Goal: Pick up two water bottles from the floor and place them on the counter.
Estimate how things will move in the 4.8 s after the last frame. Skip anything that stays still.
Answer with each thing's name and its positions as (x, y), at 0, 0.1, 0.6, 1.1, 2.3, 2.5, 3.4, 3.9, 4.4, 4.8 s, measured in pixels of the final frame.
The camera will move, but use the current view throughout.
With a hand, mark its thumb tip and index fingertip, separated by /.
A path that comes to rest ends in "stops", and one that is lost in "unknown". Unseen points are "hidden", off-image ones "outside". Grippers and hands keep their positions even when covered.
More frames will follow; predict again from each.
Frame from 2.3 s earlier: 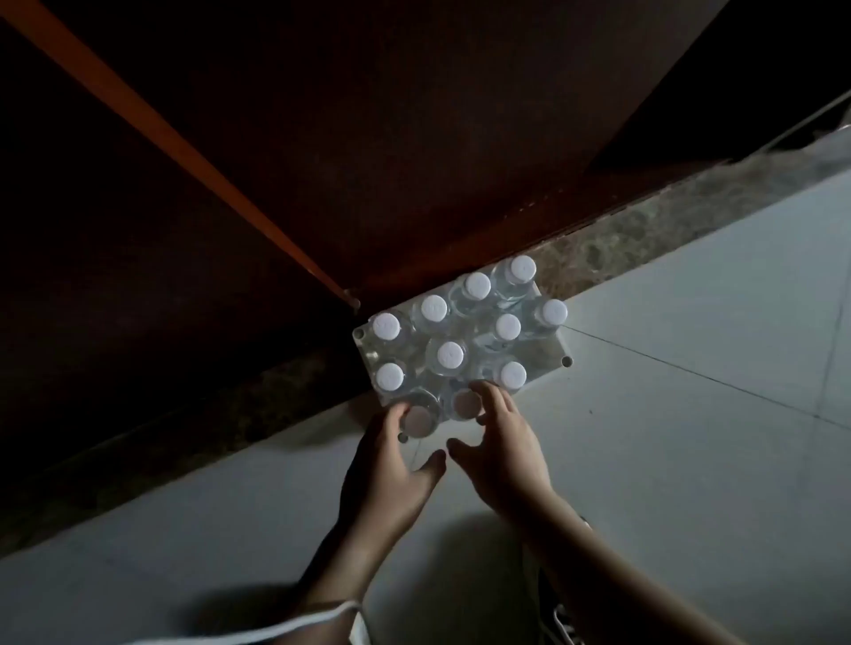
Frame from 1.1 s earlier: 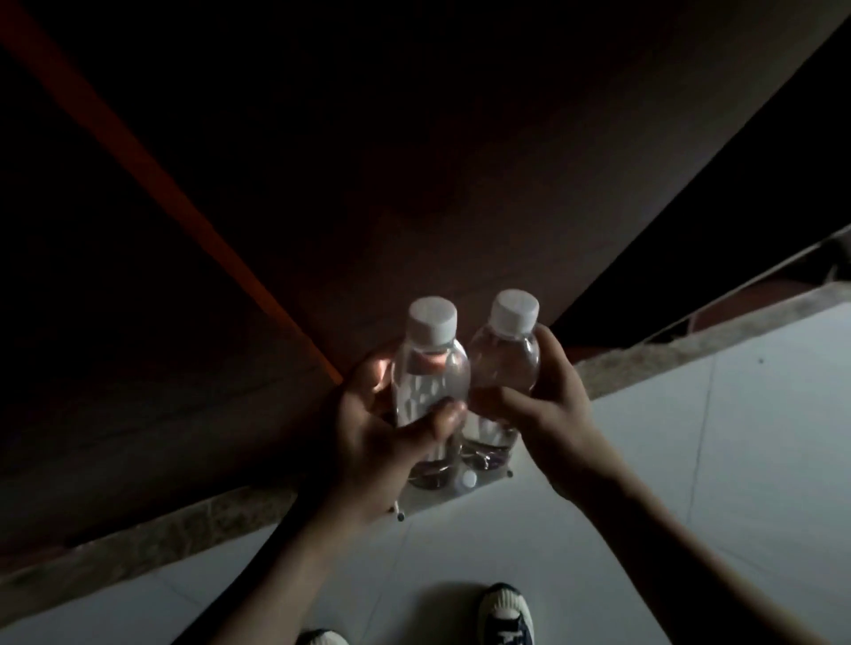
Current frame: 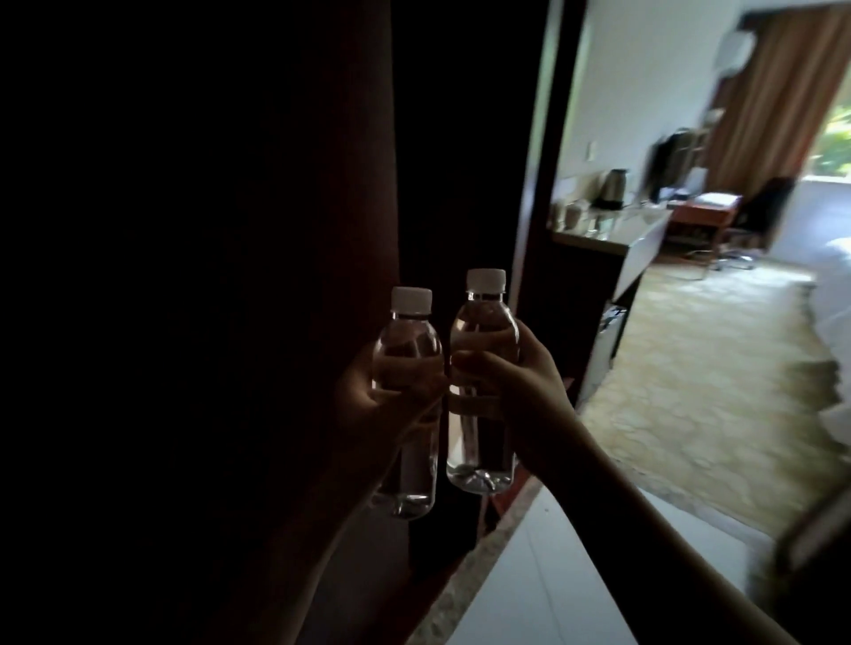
clear water bottle with white cap: (407, 406) (470, 392) (801, 316) (788, 265) (770, 195) (754, 189) (699, 182) (706, 180) (662, 183) (634, 197)
clear water bottle with white cap: (483, 383) (550, 374) outside outside (836, 189) (809, 187) (730, 182) (726, 180) (675, 184) (648, 194)
left hand: (449, 377)/(429, 344) (515, 364)/(489, 327) outside/(811, 275) (834, 244)/(801, 238) (788, 183)/(773, 186) (769, 179)/(758, 181) (706, 177)/(700, 176) (712, 174)/(703, 174) (669, 184)/(659, 177) (640, 197)/(624, 195)
right hand: (455, 360)/(461, 326) (524, 349)/(530, 315) outside outside (823, 178)/(830, 167) (802, 177)/(806, 165) (724, 179)/(726, 169) (723, 174)/(720, 168) (671, 181)/(670, 177) (644, 194)/(644, 188)

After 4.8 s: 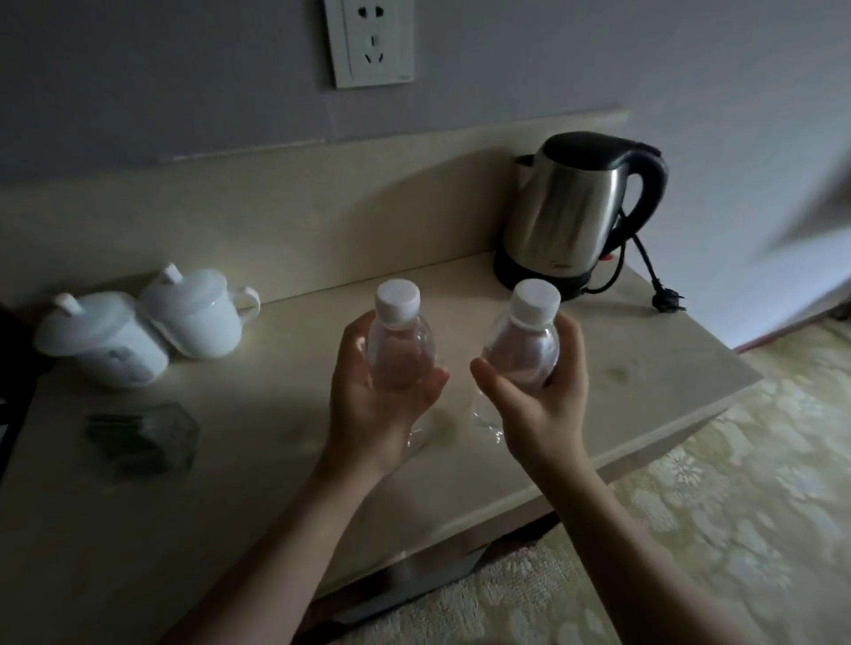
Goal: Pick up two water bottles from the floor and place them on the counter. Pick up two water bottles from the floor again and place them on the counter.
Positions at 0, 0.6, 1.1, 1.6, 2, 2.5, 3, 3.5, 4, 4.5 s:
clear water bottle with white cap: (400, 359) (400, 367) (368, 302) (363, 261) (365, 248) (364, 238) (356, 244) (383, 232) hidden hidden
clear water bottle with white cap: (517, 356) (502, 365) (460, 293) (436, 258) (420, 238) (410, 229) (404, 229) (427, 221) hidden hidden
left hand: (444, 368)/(394, 317) (444, 411)/(383, 375) (391, 346)/(365, 316) (387, 303)/(353, 274) (381, 300)/(356, 269) (381, 284)/(355, 253) (377, 297)/(345, 278) (381, 321)/(374, 317) unknown
right hand: (476, 359)/(524, 311) (476, 431)/(492, 355) (435, 353)/(463, 312) (417, 311)/(440, 283) (402, 292)/(428, 274) (391, 283)/(418, 261) (392, 278)/(414, 259) (424, 295)/(429, 287) unknown

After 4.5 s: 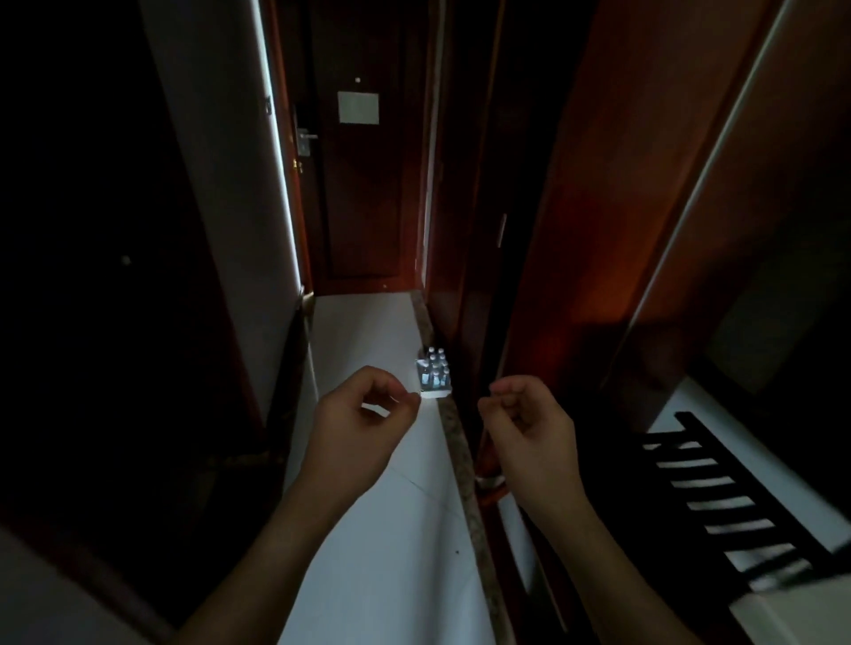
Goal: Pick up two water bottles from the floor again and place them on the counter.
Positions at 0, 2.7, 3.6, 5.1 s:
clear water bottle with white cap: hidden hidden (426, 347) (431, 242)
clear water bottle with white cap: hidden hidden (434, 355) (448, 248)
left hand: (413, 398)/(405, 398) (415, 229)/(412, 229) (420, 350)/(420, 348) (433, 236)/(436, 241)
right hand: (483, 402)/(490, 394) (432, 219)/(435, 224) (426, 357)/(437, 358) (442, 243)/(450, 243)

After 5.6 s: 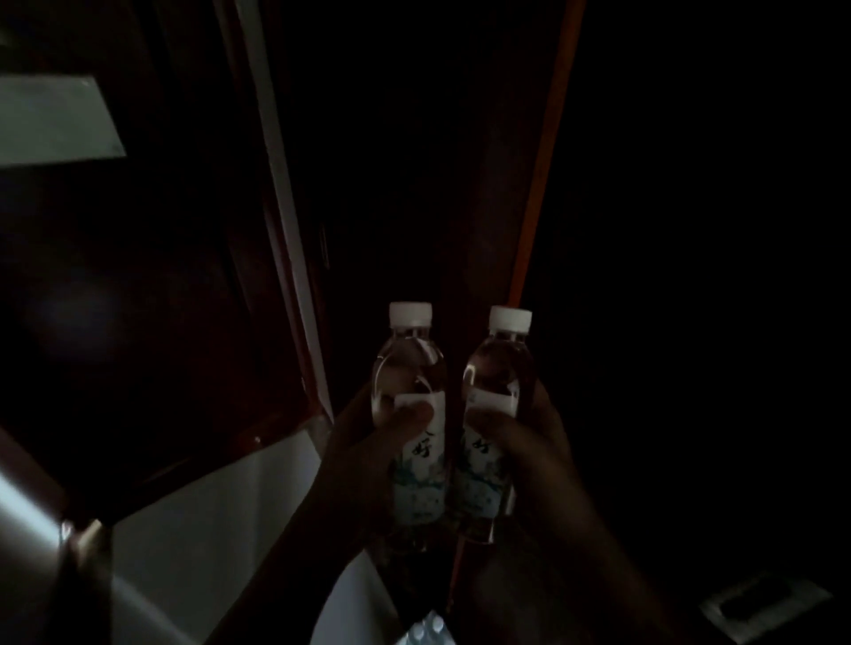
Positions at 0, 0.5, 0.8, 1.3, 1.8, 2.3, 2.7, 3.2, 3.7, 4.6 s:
clear water bottle with white cap: (412, 426) (430, 348) (565, 405) hidden hidden hidden hidden hidden hidden hidden
clear water bottle with white cap: (493, 423) (589, 372) outside hidden hidden hidden hidden hidden hidden hidden
left hand: (433, 409)/(435, 396) (440, 312)/(483, 331) (597, 381)/(650, 393) unknown
right hand: (470, 417)/(476, 359) (558, 327)/(565, 285) outside unknown

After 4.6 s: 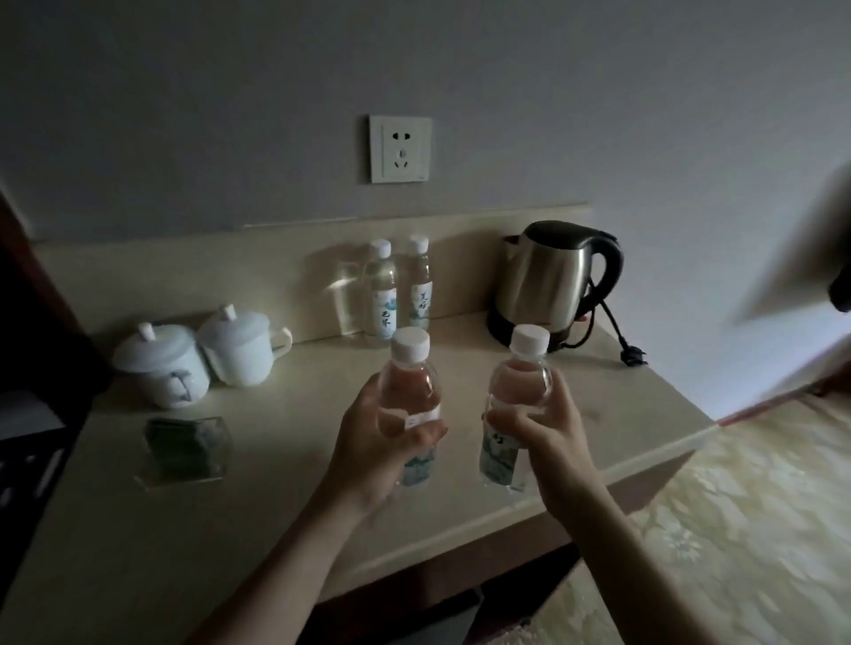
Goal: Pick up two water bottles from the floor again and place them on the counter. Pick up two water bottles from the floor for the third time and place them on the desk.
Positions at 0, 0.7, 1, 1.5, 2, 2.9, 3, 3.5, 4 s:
clear water bottle with white cap: (410, 407) (396, 394) (349, 341) (340, 301) (338, 298) (323, 331) (323, 331) hidden hidden
clear water bottle with white cap: (516, 408) (480, 380) (469, 320) (449, 283) (446, 281) hidden hidden hidden hidden
left hand: (440, 427)/(426, 386) (435, 437)/(382, 398) (379, 383)/(337, 365) (365, 337)/(335, 331) (358, 341)/(337, 332) outside unknown
right hand: (494, 418)/(506, 368) (472, 429)/(466, 385) (456, 361)/(475, 336) (440, 320)/(449, 298) (438, 314)/(446, 299) (164, 443)/(179, 446) outside unknown

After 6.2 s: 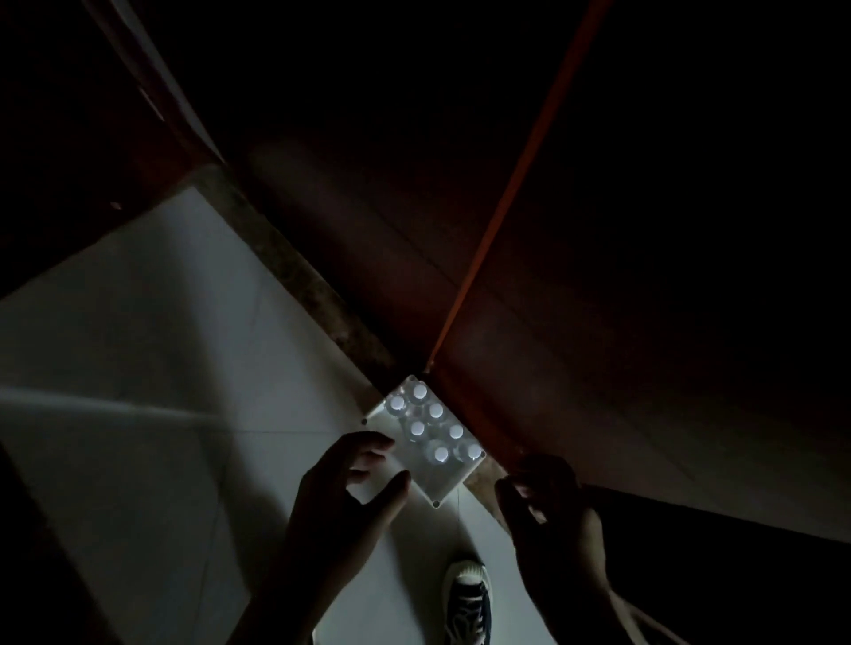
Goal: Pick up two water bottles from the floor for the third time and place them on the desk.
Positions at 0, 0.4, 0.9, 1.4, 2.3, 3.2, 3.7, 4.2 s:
left hand: (407, 487)/(397, 449) (414, 449)/(411, 418) (424, 450)/(420, 423) (419, 450)/(407, 415) unknown
right hand: (487, 494)/(502, 474) (427, 469)/(445, 454) (419, 458)/(444, 443) (418, 452)/(442, 431) unknown

